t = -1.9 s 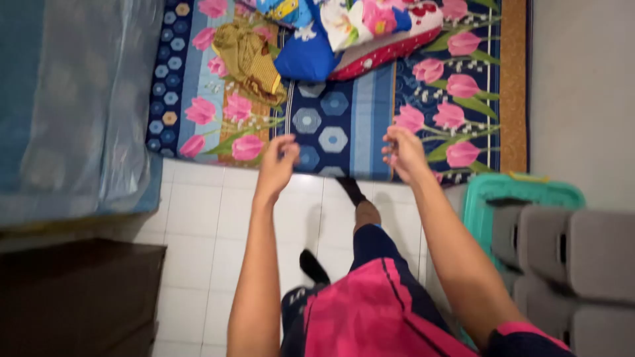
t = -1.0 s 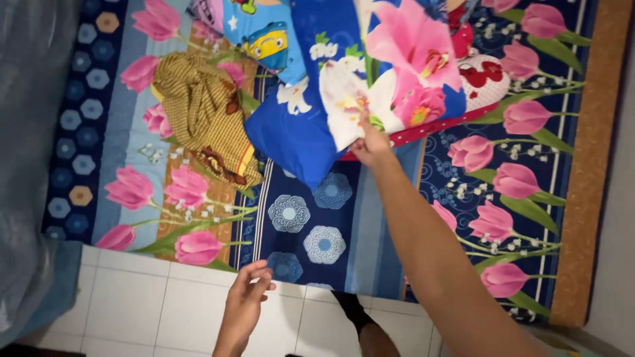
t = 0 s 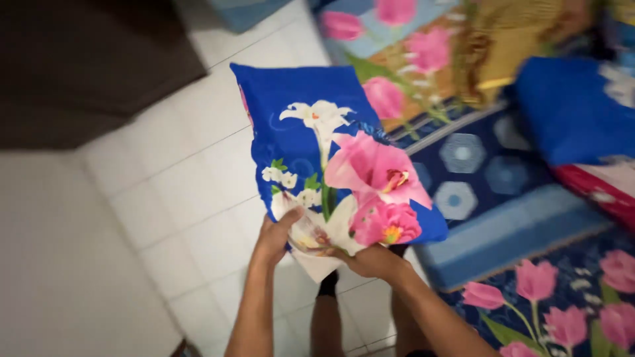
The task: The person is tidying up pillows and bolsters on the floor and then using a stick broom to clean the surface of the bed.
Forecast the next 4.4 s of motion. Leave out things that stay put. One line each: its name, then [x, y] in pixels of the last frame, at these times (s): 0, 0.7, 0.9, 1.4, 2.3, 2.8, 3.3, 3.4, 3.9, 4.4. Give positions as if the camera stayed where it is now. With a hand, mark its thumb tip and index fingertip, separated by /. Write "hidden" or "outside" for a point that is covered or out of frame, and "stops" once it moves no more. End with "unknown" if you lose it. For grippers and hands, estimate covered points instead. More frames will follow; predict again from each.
blue floral pillow: [332, 159] [259, 152] stops
blue floral pillow: [580, 107] [580, 107] [580, 107] [580, 107] [431, 183] [172, 220] [193, 204] stops
red and white Hello Kitty bolster: [600, 190] [600, 190] [600, 190] [600, 190] [600, 190] [600, 190] [600, 190] [600, 190] [579, 268] [514, 238]
left hand: [300, 211]/[300, 197] [313, 214]/[283, 199] [384, 195]/[352, 167] [491, 199]/[468, 169] [333, 190]/[346, 185] [196, 283]/[198, 262] [309, 220]/[318, 214] [342, 208]/[347, 202] [499, 184]/[494, 181] [465, 197]/[448, 198]
right hand: [330, 253]/[325, 237] [364, 197]/[363, 192] [445, 196]/[445, 191] [554, 166]/[549, 174] [358, 260]/[359, 260] [266, 290]/[279, 284] [438, 239]/[443, 230] [471, 237]/[485, 224] [534, 236]/[538, 235] [521, 220]/[513, 223]

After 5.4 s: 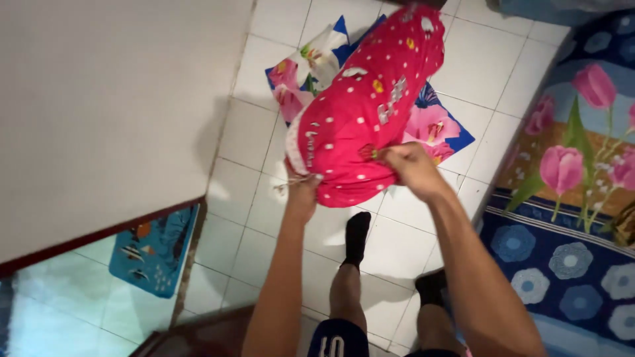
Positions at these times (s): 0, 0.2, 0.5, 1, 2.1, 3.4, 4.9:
red and white Hello Kitty bolster: [367, 104] [400, 106] [437, 150] [484, 168] stops
left hand: [322, 174]/[295, 148] [357, 187]/[339, 165] [399, 223]/[382, 192] [591, 266]/[593, 240] outside outside outside
right hand: [385, 154]/[382, 169] [414, 161]/[428, 177] [447, 211]/[456, 225] [620, 301]/[608, 296] outside outside outside

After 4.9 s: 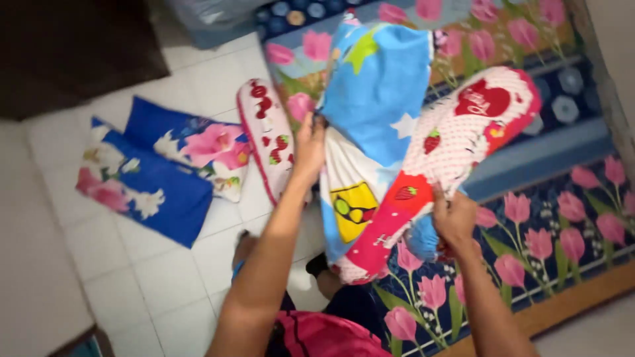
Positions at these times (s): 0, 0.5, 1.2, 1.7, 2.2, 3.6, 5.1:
red and white Hello Kitty bolster: [437, 169] [249, 214] [178, 254] stops
light blue Tayo cartoon pillow: [369, 129] [171, 144] [92, 267] stops
light blue Tayo cartoon bolster: [425, 236] [277, 149] [188, 211] stops
yellow-brown patterned cloth: [390, 71] [390, 71] [390, 71] [390, 71] [390, 71] [383, 109] [174, 214]
left hand: [320, 118]/[318, 108] outside [86, 194]/[88, 191] [117, 130]/[123, 123] [275, 119]/[278, 114] [305, 135]/[305, 129] [87, 295]/[57, 299]
right hand: [437, 187]/[443, 205] [115, 189]/[135, 185] [108, 202]/[120, 199] [188, 188]/[201, 189] [317, 149]/[319, 150] [367, 126]/[365, 126] [144, 222]/[132, 209]

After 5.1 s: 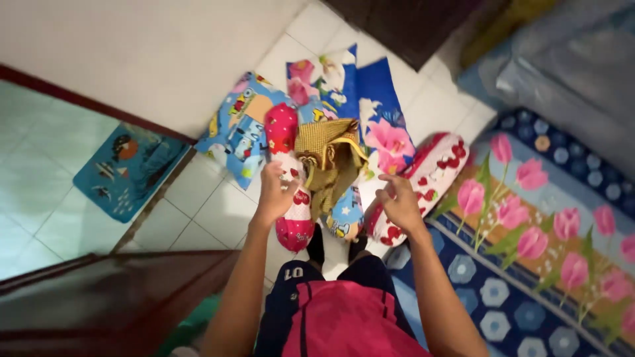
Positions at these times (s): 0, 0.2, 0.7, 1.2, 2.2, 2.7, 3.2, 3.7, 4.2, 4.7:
left hand: [296, 181]/[280, 162] [283, 183]/[264, 168] [256, 200]/[221, 194] [127, 188]/[99, 193] outside outside outside outside outside outside
right hand: [380, 191]/[382, 175] [375, 178]/[376, 163] [349, 154]/[343, 143] [201, 124]/[196, 119] outside outside outside outside outside outside

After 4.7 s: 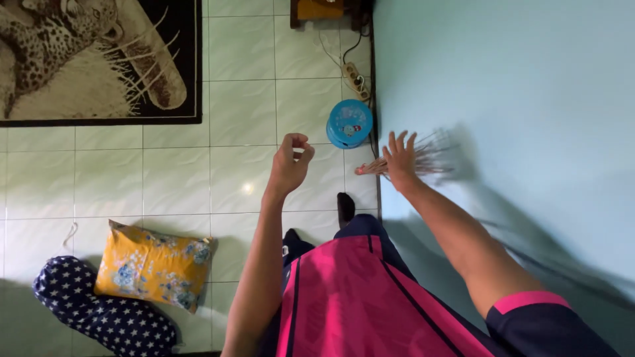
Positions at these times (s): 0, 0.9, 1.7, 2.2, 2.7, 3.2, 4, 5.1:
stick broom: [405, 162] [306, 206] outside outside outside outside outside outside
left hand: [310, 148]/[304, 139] [284, 280]/[249, 272] outside outside outside outside outside outside
right hand: [398, 176]/[383, 143] [288, 257]/[289, 255] outside outside outside outside outside outside

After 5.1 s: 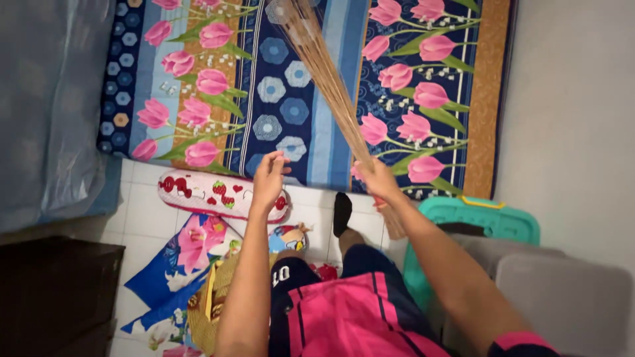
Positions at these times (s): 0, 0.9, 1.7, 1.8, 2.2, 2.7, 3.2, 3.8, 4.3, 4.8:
stick broom: [332, 94] [340, 73] [280, 81] [334, 86] [426, 111] [449, 151] [314, 117] [360, 111] [222, 132] [178, 154]
left hand: [280, 158]/[284, 153] [309, 108]/[306, 97] [285, 117]/[273, 106] [291, 129]/[282, 115] [303, 116]/[294, 103] [322, 109]/[319, 95] [298, 119]/[297, 111] [289, 118]/[284, 110] [200, 128]/[195, 124] [153, 146]/[146, 145]
right hand: [357, 163]/[357, 164] [354, 119]/[363, 116] [326, 121]/[327, 122] [340, 129]/[338, 132] [406, 145]/[410, 137] [415, 183]/[420, 178] [333, 159]/[334, 166] [342, 141]/[343, 146] [257, 145]/[259, 143] [213, 154]/[219, 154]

